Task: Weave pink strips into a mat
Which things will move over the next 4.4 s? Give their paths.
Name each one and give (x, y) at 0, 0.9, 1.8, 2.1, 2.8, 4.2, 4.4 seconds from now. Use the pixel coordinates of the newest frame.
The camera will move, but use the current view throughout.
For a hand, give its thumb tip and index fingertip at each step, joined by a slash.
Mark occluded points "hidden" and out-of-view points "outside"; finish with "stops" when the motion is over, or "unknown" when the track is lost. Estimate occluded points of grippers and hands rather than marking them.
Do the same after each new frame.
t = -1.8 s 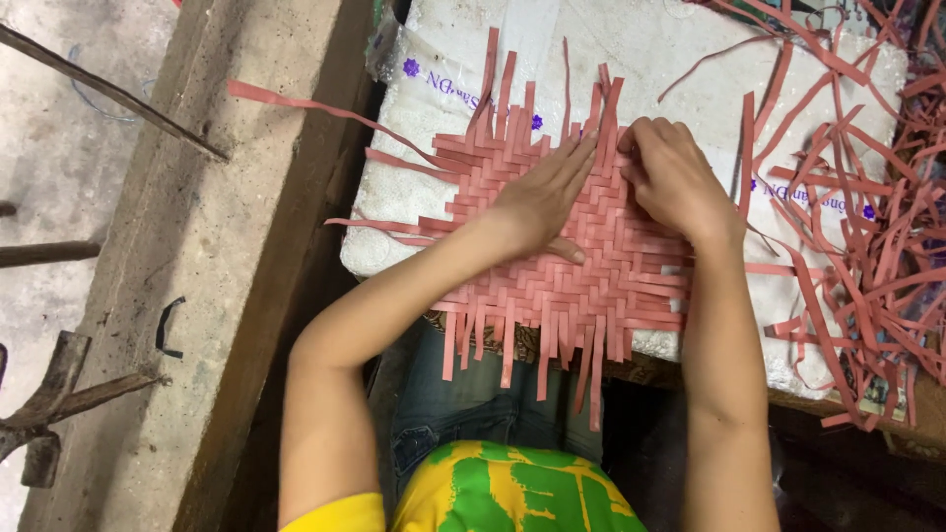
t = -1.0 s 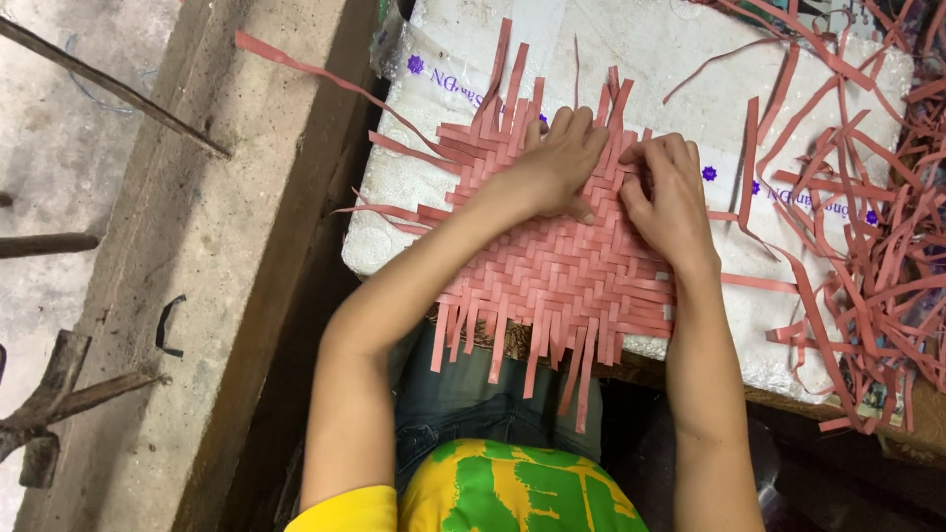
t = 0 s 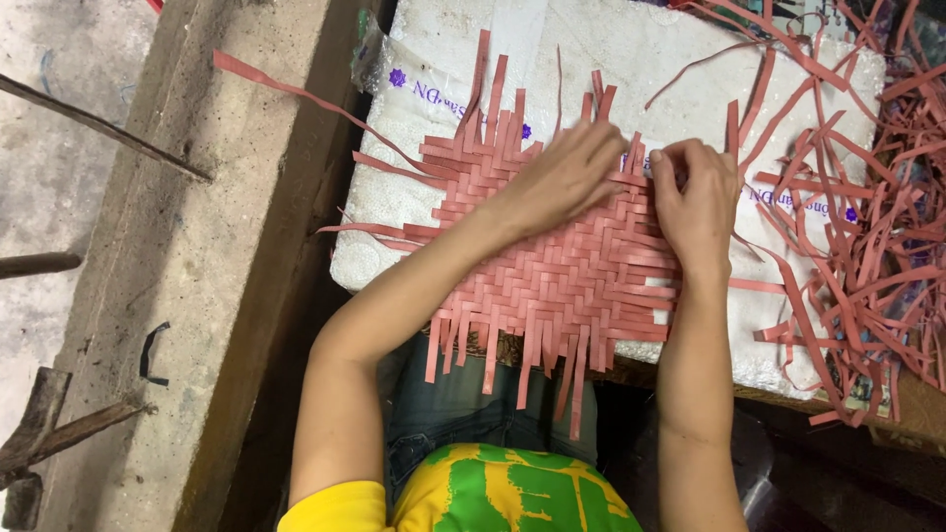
left hand: (621, 193)/(623, 155) (600, 184)/(622, 175) (598, 183)/(620, 140) (599, 186)/(628, 152) (618, 287)/(617, 280) stops
right hand: (654, 155)/(664, 160) (635, 174)/(653, 119) (638, 178)/(633, 154) (676, 172)/(678, 156) (655, 189)/(657, 146) (639, 181)/(631, 156) (640, 177)/(630, 154)

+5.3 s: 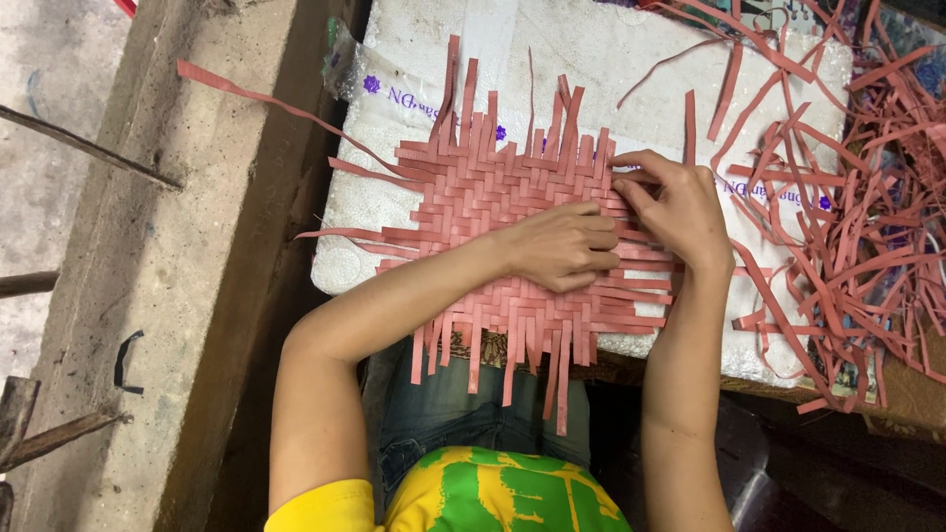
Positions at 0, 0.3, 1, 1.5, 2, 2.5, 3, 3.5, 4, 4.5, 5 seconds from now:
left hand: (599, 276)/(603, 266) (600, 282)/(604, 275) (606, 226)/(618, 226) (529, 138)/(529, 148) (541, 147)/(536, 158) (531, 144)/(532, 162) (527, 135)/(544, 156) (515, 142)/(539, 163) (517, 144)/(535, 161) (550, 159)/(547, 165) (550, 157)/(550, 161)
right hand: (620, 187)/(609, 165) (622, 185)/(610, 165) (624, 181)/(617, 166) (618, 182)/(609, 165) (604, 199)/(601, 177) (597, 205)/(600, 175) stops

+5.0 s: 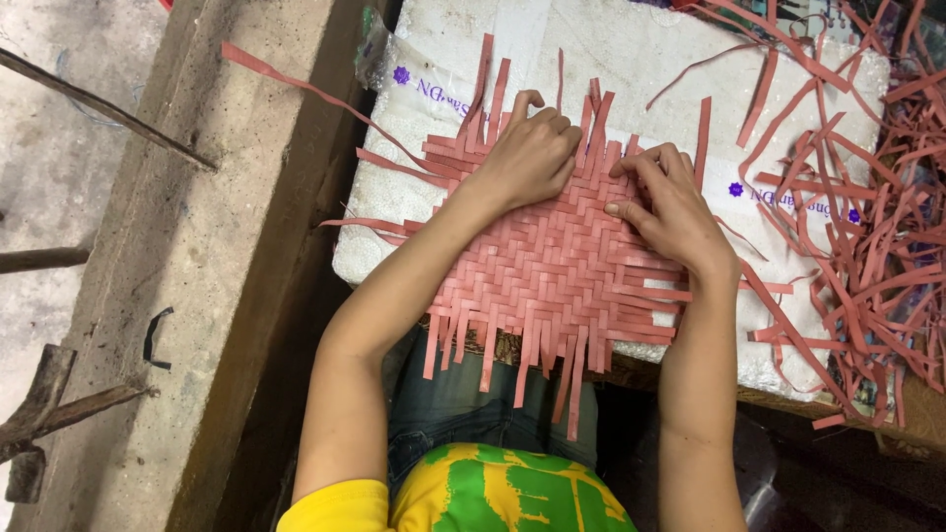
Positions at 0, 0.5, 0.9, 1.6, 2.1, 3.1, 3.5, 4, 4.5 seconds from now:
left hand: (564, 153)/(564, 156) (567, 152)/(568, 154) (547, 125)/(563, 127) (570, 146)/(550, 165) (563, 147)/(543, 168) (570, 144)/(574, 131) (585, 147)/(589, 131) (578, 145)/(577, 127) (573, 138)/(594, 104)

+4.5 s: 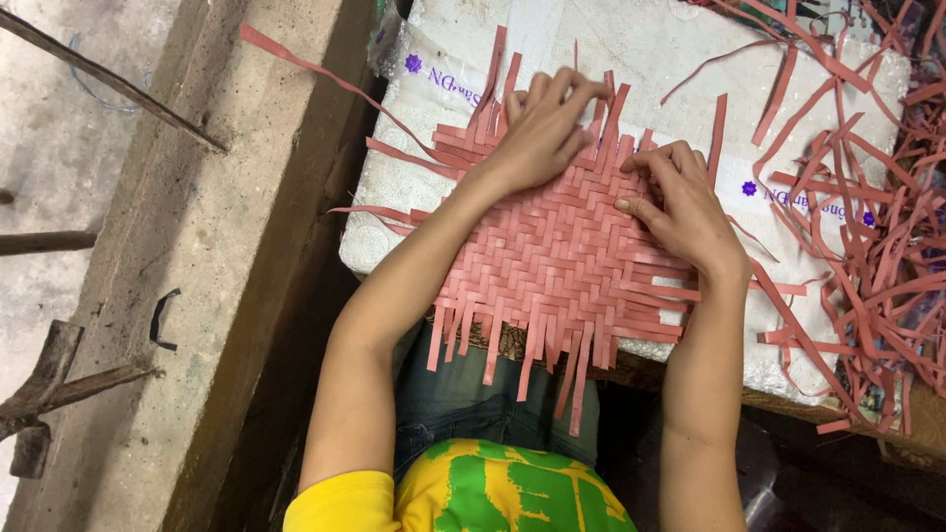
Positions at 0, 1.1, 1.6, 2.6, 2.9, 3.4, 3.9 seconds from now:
left hand: (588, 132)/(611, 98) (558, 155)/(565, 166) (560, 153)/(566, 163) (584, 139)/(584, 125) (589, 139)/(601, 111) (594, 178)/(575, 158) (600, 174)/(582, 159)
right hand: (618, 200)/(625, 171) (621, 204)/(625, 172) (618, 204)/(623, 172) (618, 199)/(623, 173) (618, 200)/(623, 171) (716, 164)/(723, 150) (845, 450)/(893, 427)

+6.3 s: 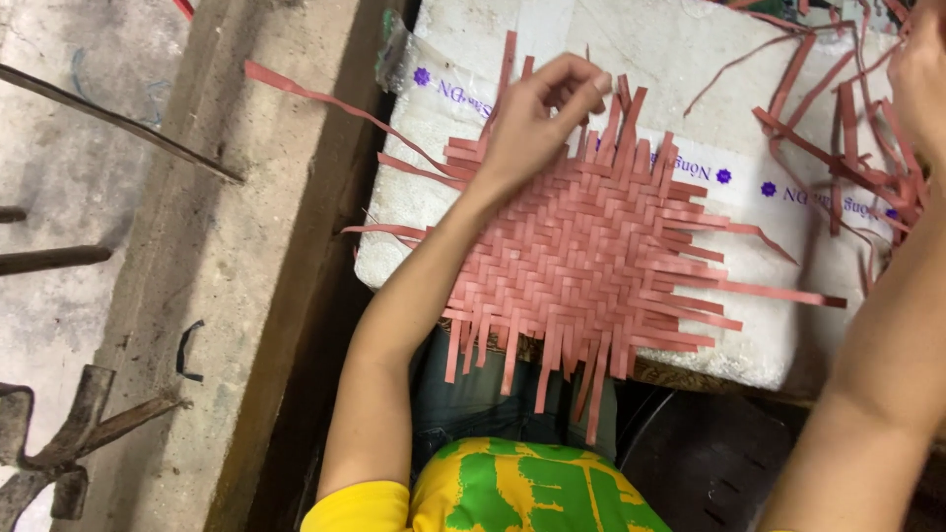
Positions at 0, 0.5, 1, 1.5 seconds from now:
long pink strip: hidden (575, 81) (558, 98) (582, 77)
left hand: (612, 92)/(615, 96) (584, 54)/(607, 43) (512, 28)/outside (483, 19)/outside

